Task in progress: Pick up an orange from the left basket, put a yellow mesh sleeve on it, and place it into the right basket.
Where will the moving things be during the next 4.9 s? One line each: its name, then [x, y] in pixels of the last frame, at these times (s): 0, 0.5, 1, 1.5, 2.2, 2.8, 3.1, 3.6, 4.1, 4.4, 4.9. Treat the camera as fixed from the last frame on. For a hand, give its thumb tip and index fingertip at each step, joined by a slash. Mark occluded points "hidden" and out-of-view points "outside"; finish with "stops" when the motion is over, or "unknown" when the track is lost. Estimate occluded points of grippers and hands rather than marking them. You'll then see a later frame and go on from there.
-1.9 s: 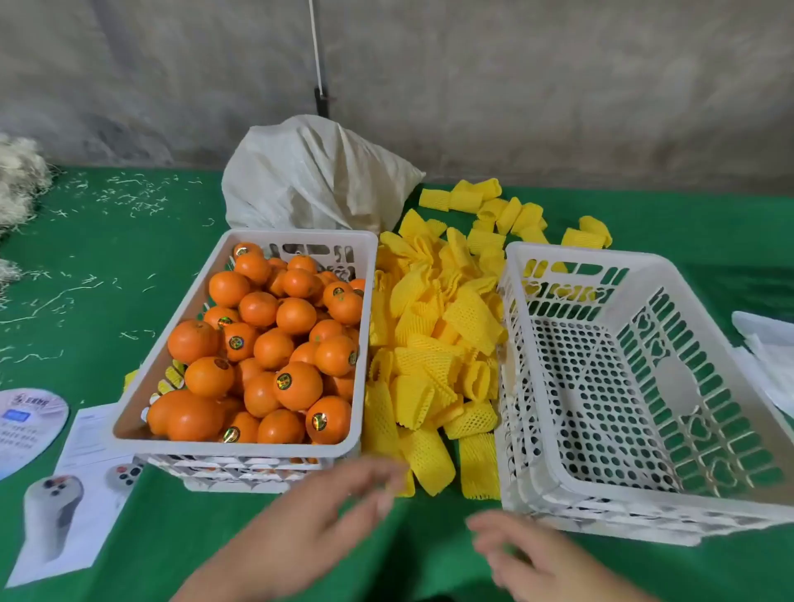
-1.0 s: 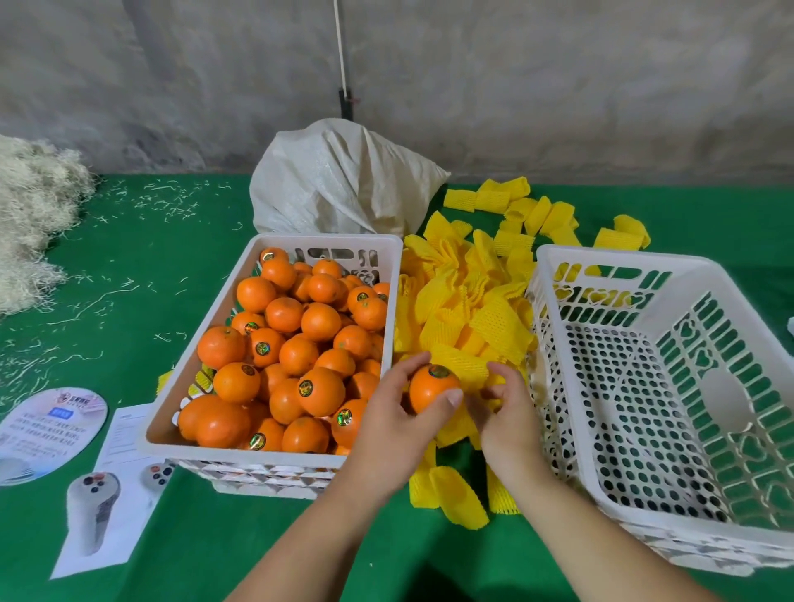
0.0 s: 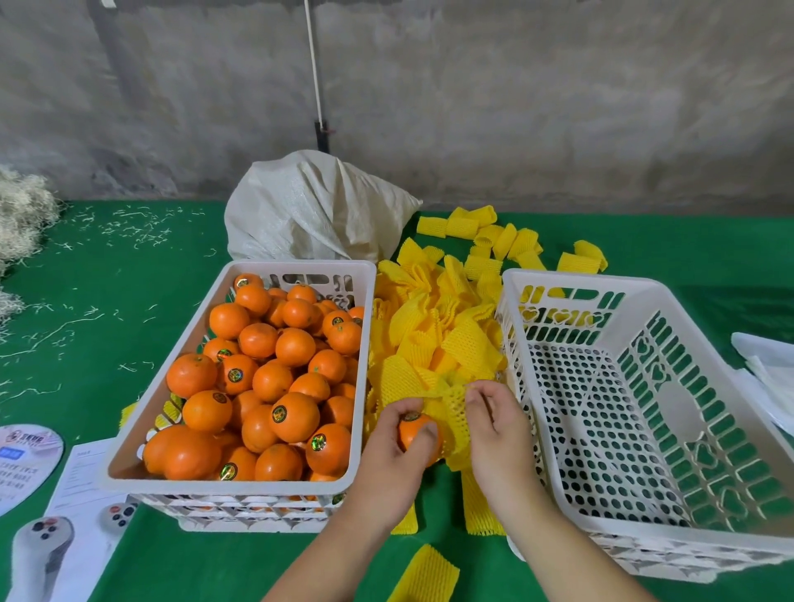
orange: [418, 434] [404, 411] [418, 404] [433, 396] [590, 412] [606, 378] stops
yellow mesh sleeve: [449, 416] [420, 379] [427, 382] [433, 392] [590, 410] [606, 378] stops
orange: [328, 366] [328, 366] [328, 366] [328, 366] [328, 366] [328, 366] [328, 366] [328, 366] [346, 363] [360, 360] [392, 354]
yellow mesh sleeve: hidden hidden hidden hidden hidden hidden [445, 378] [458, 401] [433, 375] [443, 376] [466, 378]
yellow mesh sleeve: [424, 578] [424, 578] [424, 578] [424, 578] [422, 577] [413, 419] [410, 405] [412, 399] [394, 377] stops
left hand: [432, 421]/[424, 401] [425, 406]/[406, 382] [436, 411]/[440, 401] [448, 403]/[405, 372] [408, 576]/[401, 528] [410, 422]/[413, 405] [401, 411]/[412, 388] [410, 402]/[408, 382] [334, 377]/[333, 334] [329, 372]/[331, 339] [406, 356]/[391, 336]
right hand: [471, 389]/[462, 390] [437, 406]/[429, 391] [425, 406]/[417, 389] [420, 399]/[428, 359] [577, 415]/[601, 397] [424, 414]/[419, 409] [445, 389]/[459, 362] [467, 412]/[446, 404] [443, 378]/[459, 413] [450, 382]/[449, 381] [471, 370]/[483, 373]

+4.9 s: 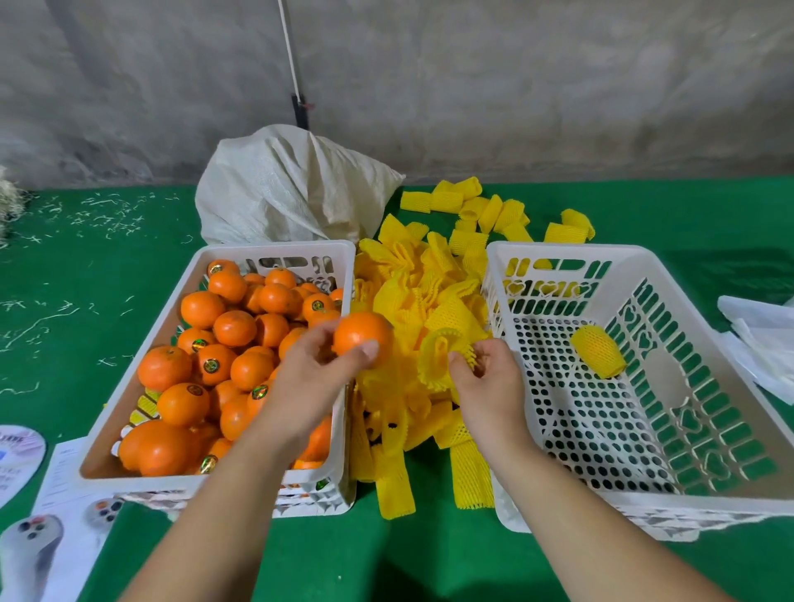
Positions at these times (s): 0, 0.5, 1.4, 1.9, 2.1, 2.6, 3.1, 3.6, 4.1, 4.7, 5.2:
orange: [362, 338] [388, 382] [376, 359] [364, 348] [432, 344] [538, 355] [533, 321] stops
yellow mesh sleeve: [444, 357] [398, 345] [374, 351] [362, 350] [431, 344] [538, 355] [533, 321] stops
orange: [315, 439] [315, 439] [315, 439] [315, 439] [315, 439] [315, 439] [308, 441] [356, 368] [378, 359] [381, 373] [377, 366]
yellow mesh sleeve: [374, 360] [374, 360] [374, 360] [374, 360] [374, 360] [374, 360] [374, 360] [389, 386] [402, 382] [389, 337] [369, 325]
left hand: [377, 339]/[364, 318] [405, 380]/[379, 358] [400, 382]/[380, 343] [383, 367]/[348, 339] [423, 397]/[403, 332] [334, 402]/[332, 375] [318, 457]/[324, 414] [345, 365]/[352, 345] [351, 344]/[367, 341] [374, 363]/[388, 348] [381, 362]/[380, 348]
right hand: [452, 349]/[464, 351] [434, 363]/[427, 356] [416, 362]/[404, 349] [392, 365]/[424, 327] [423, 344]/[446, 319] [516, 362]/[544, 338] [379, 409]/[368, 379] [390, 360]/[392, 349] [408, 372]/[412, 344] [408, 341]/[410, 331] [398, 365]/[391, 333]

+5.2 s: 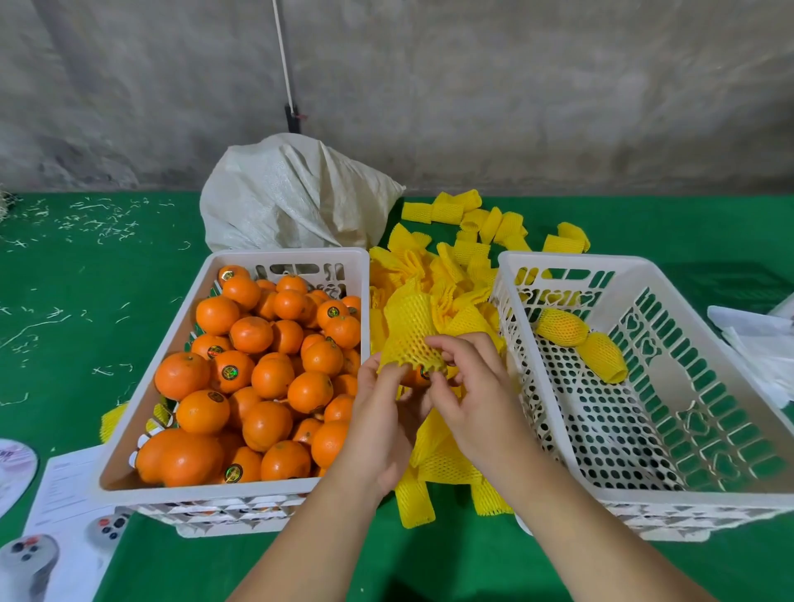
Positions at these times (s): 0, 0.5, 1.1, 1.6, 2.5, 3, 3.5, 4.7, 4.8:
orange: [416, 370] [416, 365] [402, 359] [594, 341] [566, 381] stops
yellow mesh sleeve: [411, 329] [416, 346] [402, 358] [594, 341] [566, 381] stops
orange: [310, 392] [310, 392] [310, 392] [326, 383] [429, 372] [404, 379] [401, 386] [408, 368] [403, 369]
yellow mesh sleeve: hidden hidden hidden hidden [453, 414] [435, 382] [423, 345] [409, 366] [403, 368]
left hand: [418, 366]/[412, 353] [411, 377]/[403, 350] [412, 378]/[383, 358] [333, 398]/[320, 362] [450, 392]/[422, 355] [410, 379]/[401, 348] [412, 385]/[397, 359] [428, 392]/[403, 349] [418, 385]/[395, 348]
right hand: [437, 369]/[429, 337] [440, 382]/[441, 351] [443, 365]/[446, 357] [576, 331]/[598, 336] [458, 379]/[455, 362] [435, 378]/[432, 360] [442, 362]/[441, 356] [452, 386]/[441, 375] [443, 402]/[430, 391]

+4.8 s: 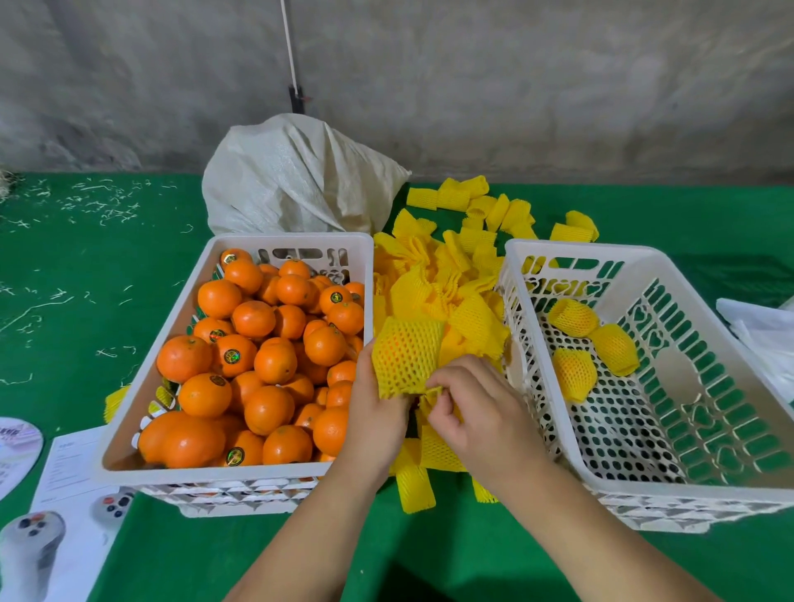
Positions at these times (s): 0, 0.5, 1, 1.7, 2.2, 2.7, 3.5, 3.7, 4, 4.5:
orange: [407, 356] [456, 377] hidden hidden [563, 403] stops
yellow mesh sleeve: [407, 355] [456, 378] [564, 401] stops
orange: [331, 429] [331, 429] [339, 435] [375, 340] [403, 366] [410, 377] [399, 370] [386, 364] [402, 361] [389, 356]
yellow mesh sleeve: [478, 325] [478, 325] [478, 325] [475, 318] [432, 332] [425, 333] [419, 330] [405, 331] [406, 315] [388, 341]
left hand: [421, 373]/[399, 335] [447, 415]/[445, 346] [351, 391]/[341, 375] [394, 347]/[367, 318] [383, 343]/[414, 355] [398, 352]/[421, 352] [408, 357]/[391, 336] [396, 348]/[386, 333] [423, 372]/[393, 342] [393, 369]/[373, 328]
right hand: [447, 390]/[434, 379] [448, 340]/[451, 332] [548, 329]/[578, 319] [473, 365]/[474, 341] [424, 361]/[436, 323] [433, 366]/[424, 353] [448, 336]/[444, 331] [420, 360]/[407, 345] [433, 354]/[416, 335] [416, 380]/[407, 339]

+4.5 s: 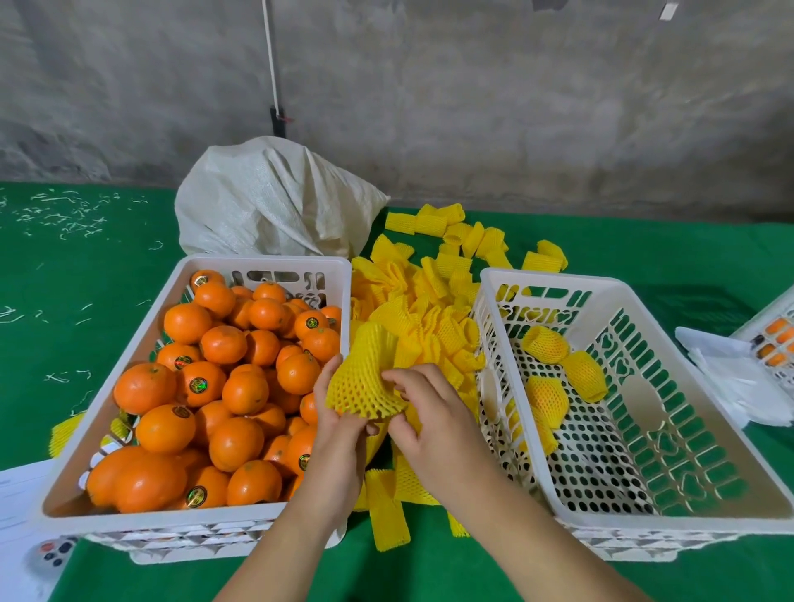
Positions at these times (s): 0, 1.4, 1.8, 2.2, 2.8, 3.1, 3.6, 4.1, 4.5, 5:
orange: [365, 390] [546, 340] [641, 489] stops
yellow mesh sleeve: [365, 375] [546, 337] [641, 489] stops
orange: [301, 451] hidden [318, 444] [313, 364] [375, 374] [379, 389] [377, 388] [380, 375] [368, 376] [377, 367]
yellow mesh sleeve: hidden [406, 398] [406, 398] [410, 399] [398, 353] [397, 361] [403, 350] [396, 343] [377, 363] [382, 354]
left hand: [369, 401]/[349, 357] [329, 404]/[325, 388] [335, 467]/[336, 424] [336, 367]/[303, 335] [371, 359]/[384, 358] [379, 377]/[396, 372] [377, 369]/[393, 371] [401, 381]/[382, 355] [376, 380]/[360, 348] [389, 379]/[367, 349]
right hand: [392, 413]/[384, 370] [519, 337]/[558, 319] [416, 416]/[413, 385] [409, 431]/[416, 398] [401, 367]/[392, 341] [397, 356]/[401, 363] [419, 355]/[416, 351] [405, 358]/[399, 351] [384, 400]/[378, 353] [402, 389]/[394, 364]

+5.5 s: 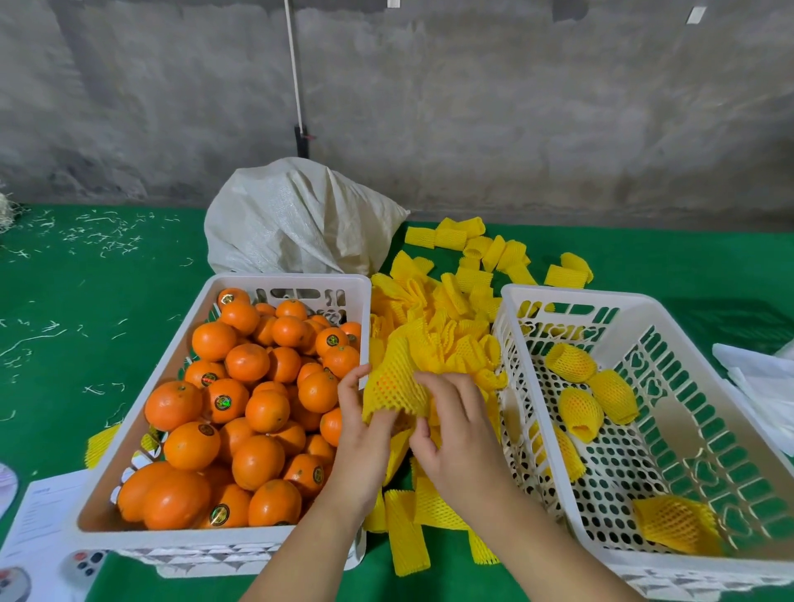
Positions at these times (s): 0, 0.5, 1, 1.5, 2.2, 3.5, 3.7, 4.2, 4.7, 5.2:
orange: [395, 390] [384, 384] [474, 377] [662, 477] stops
yellow mesh sleeve: [395, 379] [386, 382] [474, 375] [662, 477] stops
orange: [333, 426] [333, 426] [333, 426] [333, 426] [337, 416] [399, 411] [395, 417] [409, 418] [407, 404] [403, 413]
yellow mesh sleeve: hidden hidden hidden hidden [450, 397] [437, 385] [432, 397] [424, 403] [410, 401] [406, 417]
left hand: [396, 410]/[381, 371] [396, 407]/[374, 371] [421, 437]/[410, 383] [334, 476]/[332, 452] [350, 425]/[325, 384] [412, 406]/[399, 394] [417, 414]/[388, 375] [428, 436]/[404, 405] [415, 428]/[409, 401] [427, 437]/[393, 388]
right hand: [422, 416]/[414, 377] [408, 431]/[406, 417] [456, 392]/[475, 366] [521, 432]/[557, 385] [443, 399]/[444, 381] [444, 405]/[446, 402] [435, 421]/[432, 414] [432, 440]/[429, 415] [446, 441]/[435, 419] [424, 466]/[429, 435]

